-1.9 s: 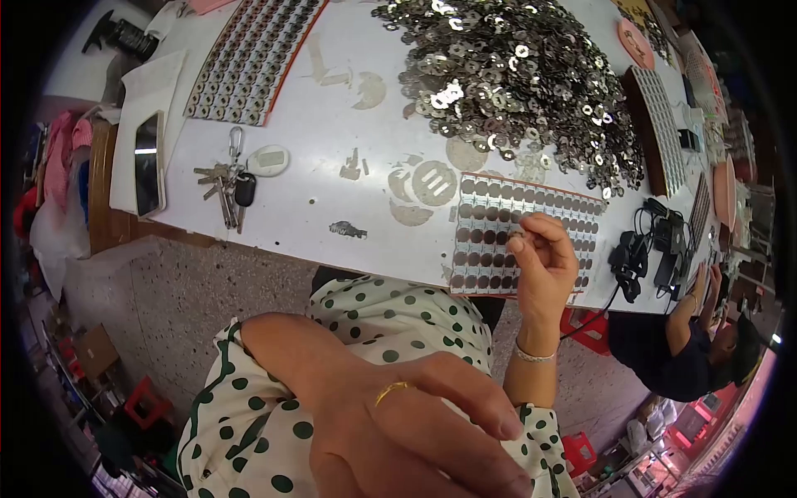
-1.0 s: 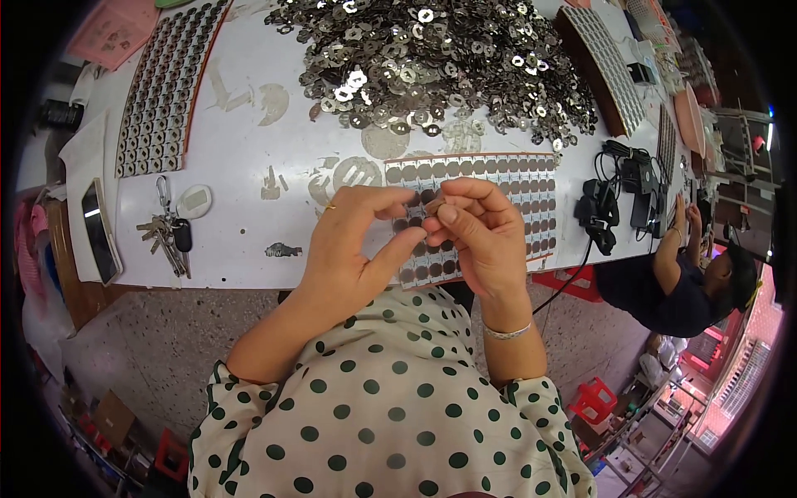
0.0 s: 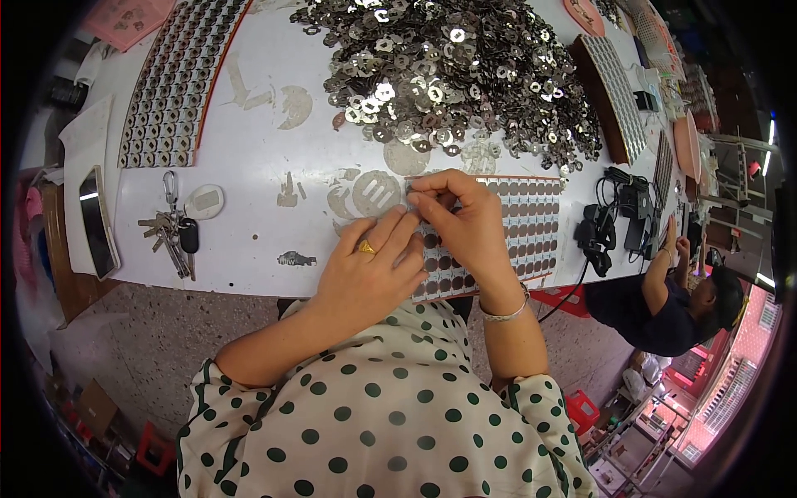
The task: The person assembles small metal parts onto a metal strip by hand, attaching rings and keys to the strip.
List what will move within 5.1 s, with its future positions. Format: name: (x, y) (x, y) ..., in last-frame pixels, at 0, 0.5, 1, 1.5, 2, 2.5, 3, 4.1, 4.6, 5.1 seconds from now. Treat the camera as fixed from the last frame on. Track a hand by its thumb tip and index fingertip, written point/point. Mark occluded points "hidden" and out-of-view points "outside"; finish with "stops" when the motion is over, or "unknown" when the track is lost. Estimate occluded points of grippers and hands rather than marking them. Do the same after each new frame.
small silver metal washer: hidden hidden hidden (413, 145) (446, 178) (421, 197) stops
left hand: (417, 276)/(414, 246) (417, 278)/(410, 251) (416, 282)/(411, 254) (418, 279)/(408, 247) (419, 274)/(413, 235) (416, 274)/(410, 235) (418, 274)/(411, 234) (425, 269)/(412, 241) (422, 270)/(412, 238) (424, 269)/(424, 229)
right hand: (414, 199)/(417, 185) (416, 206)/(421, 192) (423, 212)/(416, 188) (426, 153)/(424, 143) (455, 176)/(447, 161) (426, 207)/(429, 197) (425, 208)/(432, 197) (437, 203)/(437, 192) (439, 202)/(441, 190) (453, 191)/(455, 176)

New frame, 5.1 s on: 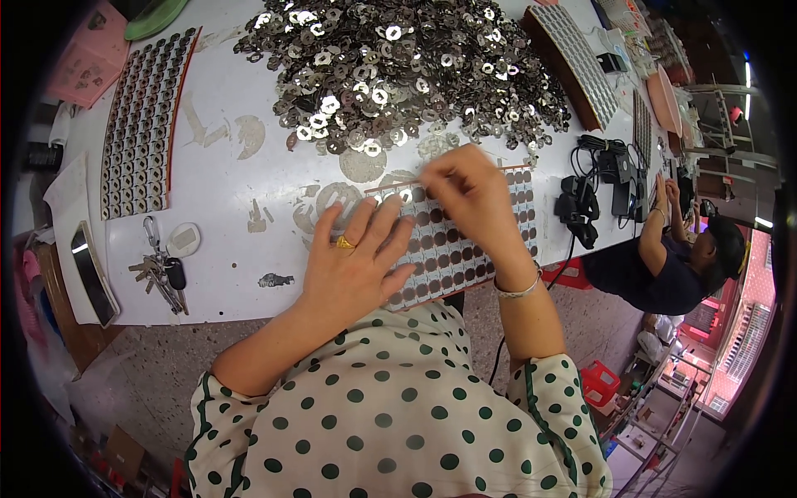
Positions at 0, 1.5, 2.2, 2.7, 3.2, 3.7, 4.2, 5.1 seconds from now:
small silver metal washer: hidden hidden hidden (433, 132) (434, 145) (432, 189) stops
left hand: (405, 269)/(397, 230) (407, 263)/(405, 228) (405, 261)/(403, 232) (408, 257)/(406, 228) (411, 251)/(408, 235) stops
right hand: (421, 188)/(421, 172) (425, 199)/(428, 185) (435, 135)/(438, 124) (443, 139)/(438, 127) (442, 158)/(444, 149) (439, 197)/(434, 192) (437, 199)/(432, 190) (430, 143)/(425, 126)

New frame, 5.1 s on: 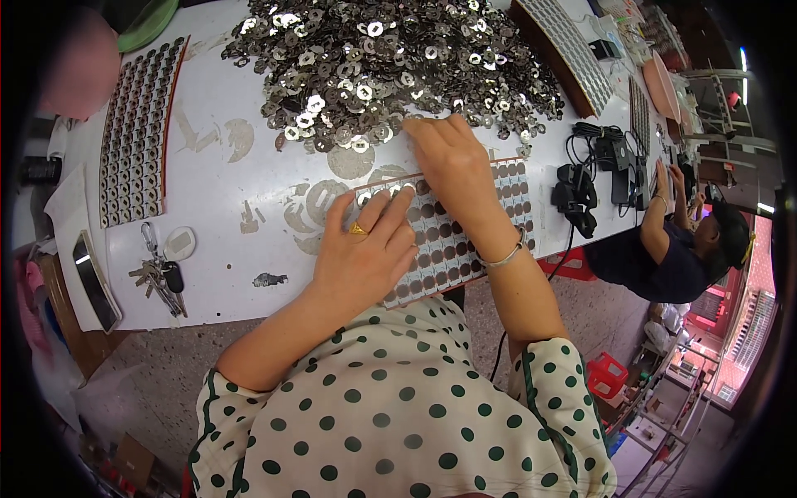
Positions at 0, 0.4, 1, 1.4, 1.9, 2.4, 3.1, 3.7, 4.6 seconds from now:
rectangular tray with rows of round dark pads: (447, 232) (447, 232) (449, 232) (449, 236) (449, 236) (449, 236) (449, 236) (446, 238) (433, 242)
small silver metal washer: (406, 122) (451, 163) (428, 183) (433, 185) hidden hidden (445, 187) stops
small silver metal washer: hidden hidden hidden hidden (413, 118) (438, 212) (445, 184) (443, 186) hidden
left hand: (409, 250)/(399, 233) (416, 254)/(410, 220) (414, 246)/(418, 216) (413, 250)/(417, 223) (423, 251)/(420, 228) (428, 232)/(426, 205) (430, 253)/(431, 218) (428, 253)/(427, 223) (414, 247)/(415, 231)
right hand: (418, 137)/(412, 120) (447, 170)/(439, 149) (436, 195)/(433, 184) (437, 197)/(442, 183) (436, 129)/(423, 112) (449, 211)/(435, 202) (449, 188)/(448, 178) (447, 190)/(453, 180) (471, 177)/(468, 157)

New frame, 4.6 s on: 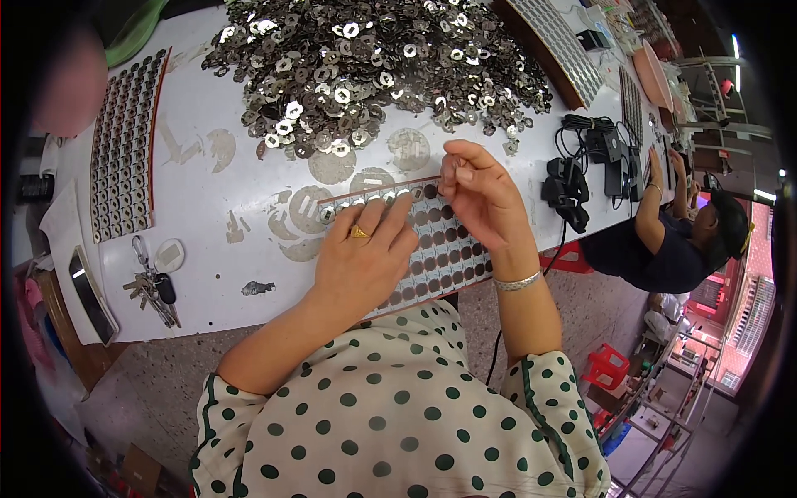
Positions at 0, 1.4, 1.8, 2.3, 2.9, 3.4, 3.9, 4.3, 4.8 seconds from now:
small silver metal washer: (455, 166) (432, 190) stops
small silver metal washer: hidden hidden hidden (404, 138) (448, 189) stops
small silver metal washer: hidden hidden hidden hidden hidden hidden (431, 147) (418, 143) (450, 180)
left hand: (402, 249)/(402, 233) (410, 251)/(412, 225) (410, 252)/(412, 226) (412, 252)/(413, 226) (423, 256)/(425, 226) (422, 257)/(426, 227) (422, 254)/(425, 225) (424, 254)/(427, 226) (430, 228)/(426, 185)
right hand: (456, 176)/(451, 155) (435, 196)/(439, 181) (439, 135)/(425, 119) (414, 142)/(409, 125) (452, 191)/(448, 182) (442, 196)/(444, 187) (447, 187)/(445, 169) (435, 159)/(424, 138) (464, 176)/(459, 163)

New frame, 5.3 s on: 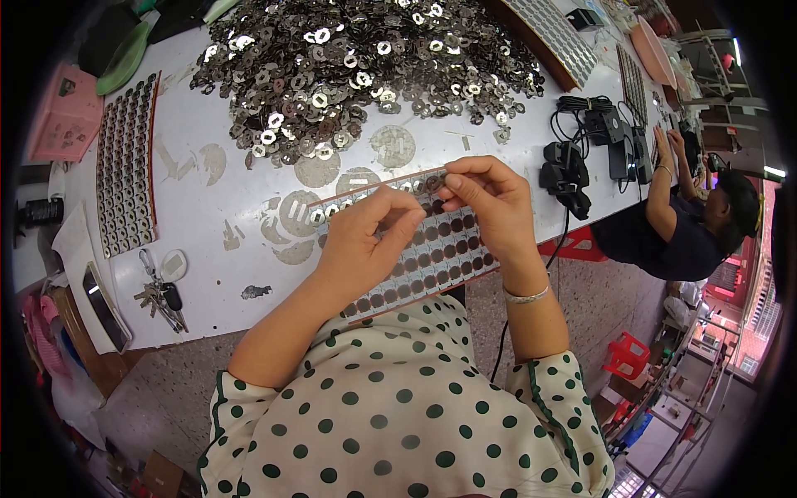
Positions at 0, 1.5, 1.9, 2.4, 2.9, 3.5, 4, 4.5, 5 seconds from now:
small silver metal washer: (420, 209) hidden hidden (418, 212) (429, 211) (440, 176) stops
left hand: (420, 224)/(415, 215) (415, 243)/(415, 240) (416, 241)/(416, 236) (407, 220)/(412, 213) (418, 222)/(419, 210) (435, 255)/(433, 210) stops
right hand: (450, 181)/(446, 169) (450, 189)/(449, 180) (446, 187)/(453, 177) (447, 207)/(444, 177) (430, 227)/(429, 215) (446, 181)/(442, 175) (442, 179)/(442, 168) (461, 153)/(463, 141) (464, 146)/(463, 126)

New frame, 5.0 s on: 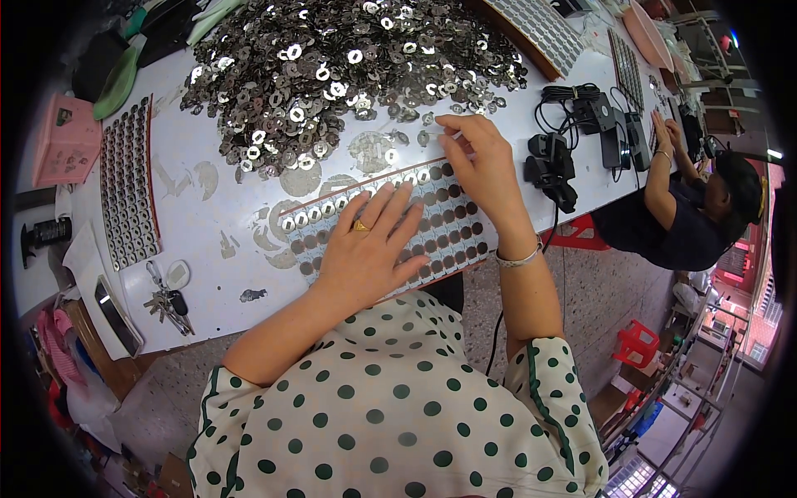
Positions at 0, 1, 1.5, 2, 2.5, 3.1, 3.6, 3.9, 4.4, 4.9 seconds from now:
small silver metal washer: hidden hidden hidden hidden (414, 142) (450, 171) (447, 170) (451, 170) (453, 175) hidden
right hand: (444, 144)/(441, 125) (440, 181)/(439, 171) (441, 179)/(446, 168) (425, 150)/(431, 143) (421, 152)/(421, 146) (454, 178)/(448, 167) (453, 174)/(451, 167) (450, 178)/(455, 164) (453, 186)/(459, 174) (392, 157)/(384, 143)

